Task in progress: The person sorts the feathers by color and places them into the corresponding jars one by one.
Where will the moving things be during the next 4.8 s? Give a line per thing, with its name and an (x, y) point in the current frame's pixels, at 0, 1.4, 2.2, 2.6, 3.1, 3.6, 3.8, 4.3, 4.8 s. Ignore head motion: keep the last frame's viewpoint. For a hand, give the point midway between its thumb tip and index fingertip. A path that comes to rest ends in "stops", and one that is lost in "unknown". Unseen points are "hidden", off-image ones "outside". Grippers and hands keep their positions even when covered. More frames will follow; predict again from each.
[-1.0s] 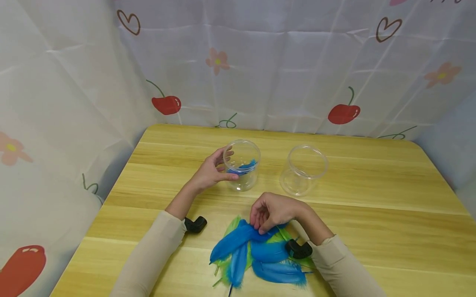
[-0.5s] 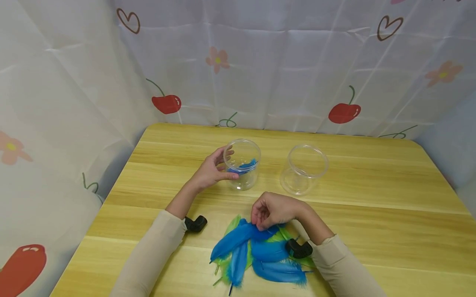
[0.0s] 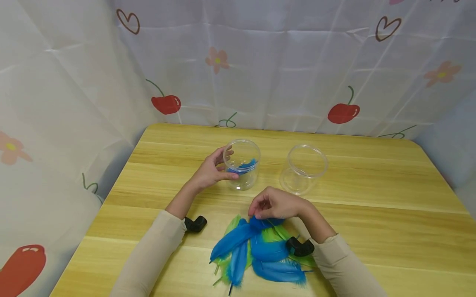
blue feather: (265, 223) (266, 194) (271, 168) (276, 153) (273, 141) (259, 151) (248, 159) stops
right hand: (254, 217) (274, 172) (292, 151) (301, 141) (301, 133) (283, 144) (278, 148) (277, 152) (275, 157)

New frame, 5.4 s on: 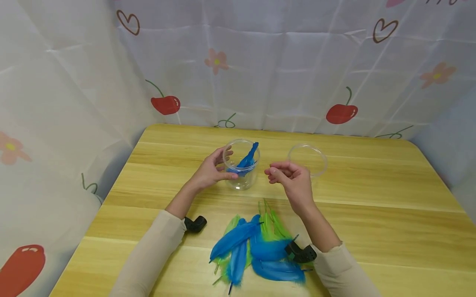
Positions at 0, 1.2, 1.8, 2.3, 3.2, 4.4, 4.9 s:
blue feather: (234, 239) (234, 239) (234, 239) (234, 239) (232, 239) (237, 213) (242, 199)
right hand: (272, 168) (269, 197) (263, 211) (263, 220) (260, 225) (266, 216) (273, 209)

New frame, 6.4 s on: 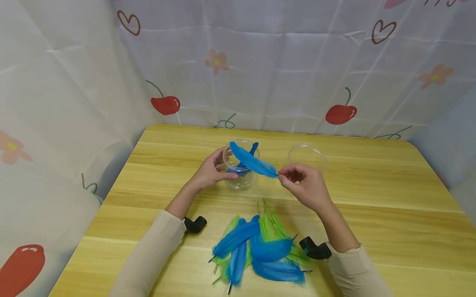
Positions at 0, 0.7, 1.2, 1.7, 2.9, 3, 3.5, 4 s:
right hand: (281, 176) (282, 163) (280, 161) (281, 171) (285, 214) (284, 219) (284, 233) (282, 241)

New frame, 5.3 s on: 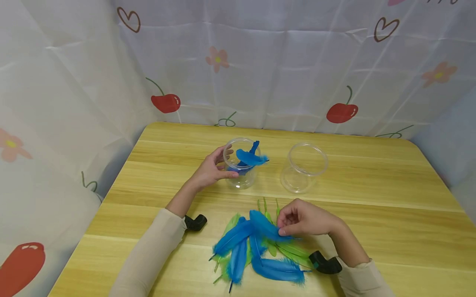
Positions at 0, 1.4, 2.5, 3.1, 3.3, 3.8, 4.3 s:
blue feather: (269, 229) (246, 171) (240, 162) (240, 167) stops
right hand: (282, 233) (251, 175) (249, 169) (255, 170) (260, 173) (269, 181) (257, 198)

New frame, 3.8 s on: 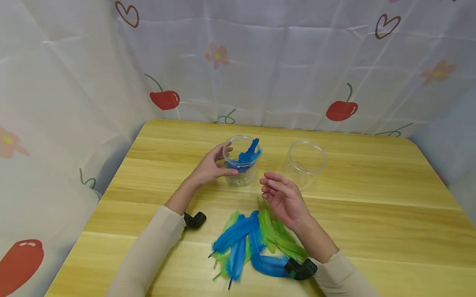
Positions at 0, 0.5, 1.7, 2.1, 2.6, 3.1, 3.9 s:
right hand: (269, 179) (256, 196) (250, 215) (250, 221) (248, 219) (248, 222) (251, 228)

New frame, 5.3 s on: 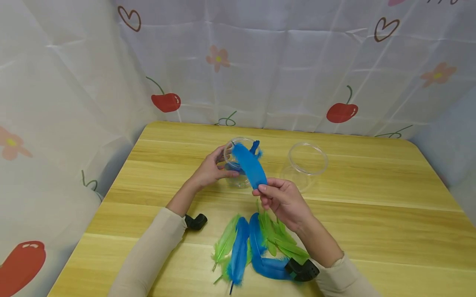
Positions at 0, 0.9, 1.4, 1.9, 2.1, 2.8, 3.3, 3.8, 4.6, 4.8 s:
blue feather: (239, 252) (239, 252) (239, 252) (239, 252) (239, 252) (239, 252) (239, 252) (239, 251) (242, 243) (244, 239)
right hand: (261, 186) (247, 175) (255, 183) (255, 190) (255, 194) (249, 206) (245, 216) (244, 222) (251, 214) (254, 211)

